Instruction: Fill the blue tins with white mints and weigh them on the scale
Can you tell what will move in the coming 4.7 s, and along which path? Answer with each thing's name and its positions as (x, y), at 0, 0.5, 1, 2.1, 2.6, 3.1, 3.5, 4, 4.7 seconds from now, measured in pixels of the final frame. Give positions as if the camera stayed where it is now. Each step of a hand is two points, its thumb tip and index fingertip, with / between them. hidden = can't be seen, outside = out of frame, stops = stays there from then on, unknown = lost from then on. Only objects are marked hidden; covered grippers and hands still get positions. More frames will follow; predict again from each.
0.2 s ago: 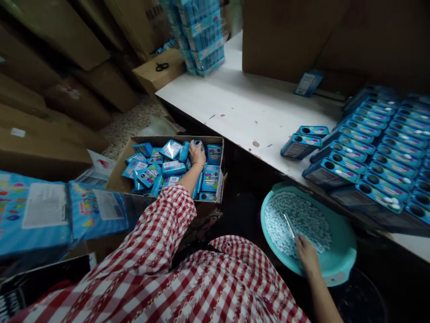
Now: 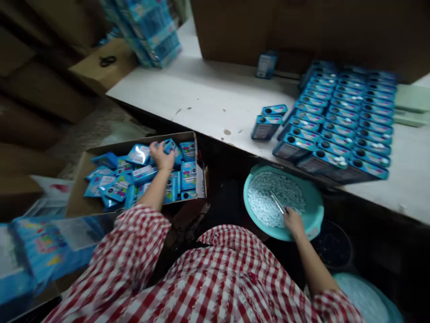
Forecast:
metal scoop: (278, 204) (291, 195) (271, 204) (292, 200) (293, 200) (269, 213) (286, 208) (283, 194) (271, 206)
blue mint tin: (171, 150) (249, 236) (243, 228) (270, 193) (269, 195) (258, 189) (260, 185) (269, 192) (265, 190)
left hand: (173, 153)/(167, 143) (249, 234)/(257, 226) (235, 234)/(248, 207) (270, 206)/(271, 182) (270, 206)/(268, 183) (267, 201)/(253, 178) (267, 198)/(255, 175) (270, 201)/(268, 181) (270, 204)/(261, 179)
right hand: (286, 213)/(281, 210) (296, 210)/(292, 206) (281, 216)/(278, 214) (306, 213)/(295, 209) (308, 207)/(301, 206) (276, 217)/(269, 214) (300, 220)/(287, 213) (294, 199)/(288, 199) (279, 210)/(274, 208)

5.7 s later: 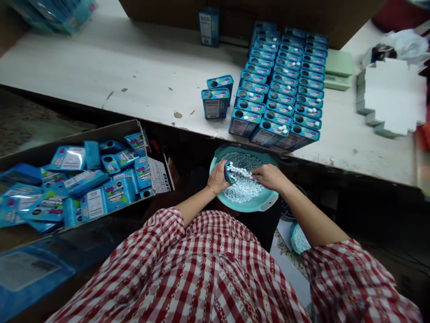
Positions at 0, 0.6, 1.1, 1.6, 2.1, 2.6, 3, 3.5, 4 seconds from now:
metal scoop: (243, 172) (255, 173) (238, 186) (248, 177) (246, 173) (247, 180) (245, 185) (240, 184) (241, 183)
blue mint tin: (230, 172) (226, 172) (222, 169) (226, 170) (229, 172) (231, 170) (230, 172) (210, 124) (212, 112)
left hand: (234, 181)/(228, 160) (232, 182)/(224, 161) (232, 180)/(217, 159) (233, 180)/(222, 159) (233, 181)/(227, 161) (237, 181)/(228, 156) (239, 183)/(226, 158) (230, 136)/(198, 114) (219, 130)/(194, 102)
right hand: (255, 176)/(250, 178) (264, 176)/(259, 176) (244, 189)/(238, 188) (259, 182)/(253, 181) (260, 177)/(257, 179) (256, 186)/(252, 185) (253, 189)/(249, 187) (248, 188)/(243, 190) (210, 107)/(211, 69)

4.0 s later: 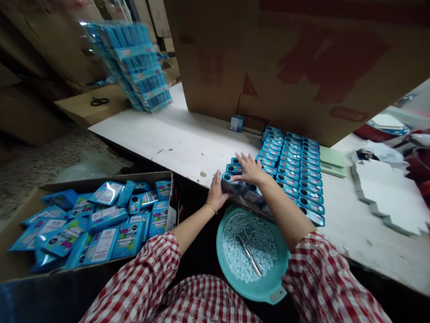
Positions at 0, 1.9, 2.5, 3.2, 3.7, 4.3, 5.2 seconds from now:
metal scoop: (249, 256) (232, 261) (222, 281) hidden hidden (264, 273) (247, 254)
blue mint tin: (231, 182) (251, 139) stops
blue mint tin: (128, 239) (133, 231) (132, 238) (210, 260) (219, 245) (240, 229) (228, 230)
left hand: (233, 194)/(219, 170) (141, 238)/(134, 221) (142, 231)/(133, 218) (214, 252)/(214, 242) (225, 245)/(221, 234) (240, 236)/(239, 224) (233, 237)/(226, 223)
right hand: (230, 179)/(235, 154) (250, 254)/(249, 253) (247, 270)/(251, 271) unknown

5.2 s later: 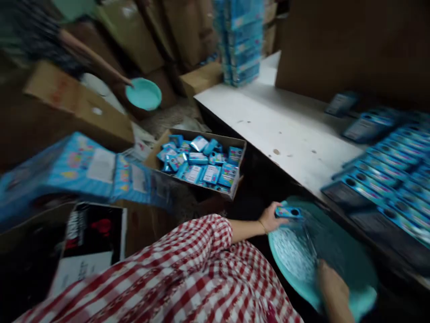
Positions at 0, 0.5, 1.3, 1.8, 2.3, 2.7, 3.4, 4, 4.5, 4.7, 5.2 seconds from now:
metal scoop: (311, 244) (315, 246) (324, 250) (335, 251) (316, 251) (304, 251) (321, 245) (329, 257) (287, 241) (306, 253) (323, 255)
blue mint tin: (288, 214) (282, 216) (300, 227) (298, 216) (291, 212) (296, 213) (303, 226) (305, 229) (304, 225) (300, 220) (304, 230)
left hand: (291, 223)/(285, 208) (288, 221)/(282, 205) (294, 232)/(301, 223) (290, 223)/(289, 210) (286, 218)/(281, 206) (289, 218)/(285, 205) (292, 228)/(295, 218) (292, 229)/(298, 221) (293, 227)/(295, 216) (292, 225)/(292, 212) (291, 230)/(297, 222)

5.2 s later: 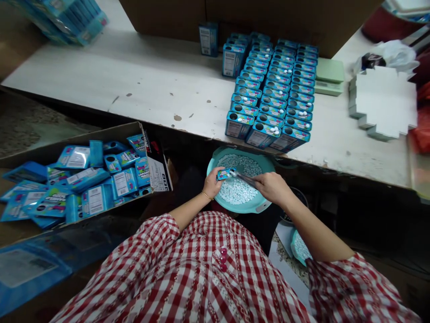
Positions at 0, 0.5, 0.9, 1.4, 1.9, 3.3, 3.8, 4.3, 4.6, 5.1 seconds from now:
metal scoop: (247, 179) (241, 182) (230, 184) (230, 184) (230, 184) (230, 184) (236, 183) (243, 182) (249, 182) (248, 176)
blue mint tin: (226, 174) (220, 167) (198, 137) (225, 75) (228, 69) stops
blue mint tin: (74, 158) (74, 158) (74, 158) (74, 158) (82, 155) (192, 214) (218, 183) (211, 169) (219, 159) (228, 167)
left hand: (224, 179)/(225, 169) (220, 174)/(216, 164) (204, 148)/(193, 138) (128, 154)/(120, 146) (85, 155)/(61, 149) (189, 231)/(190, 210) (218, 179)/(215, 178) (213, 177)/(208, 169) (220, 168)/(215, 158) (227, 173)/(228, 163)
right hand: (256, 182)/(251, 183) (252, 188)/(248, 186) (192, 133)/(201, 131) (219, 69)/(222, 63) (221, 161)/(210, 155) unknown

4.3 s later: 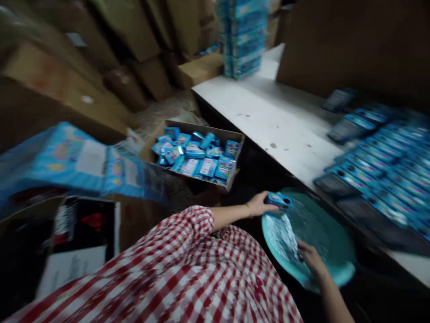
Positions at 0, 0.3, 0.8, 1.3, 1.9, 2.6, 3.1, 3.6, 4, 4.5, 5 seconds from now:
metal scoop: (314, 240) (326, 246) (334, 240) (341, 241) (289, 239) (326, 234) (333, 233) (291, 233) (295, 238) (324, 233) (329, 227)
blue mint tin: (279, 202) (292, 199) (294, 211) (291, 209) (284, 201) (287, 211) (288, 213) (289, 210) (286, 205) (286, 209) (288, 214)
left hand: (279, 210)/(274, 200) (290, 207)/(288, 196) (291, 216)/(296, 208) (286, 214)/(288, 204) (285, 208)/(280, 196) (287, 215)/(288, 207) (286, 216)/(288, 208) (287, 215)/(287, 205) (286, 211)/(283, 200) (288, 214)/(287, 205) (287, 216)/(289, 209)

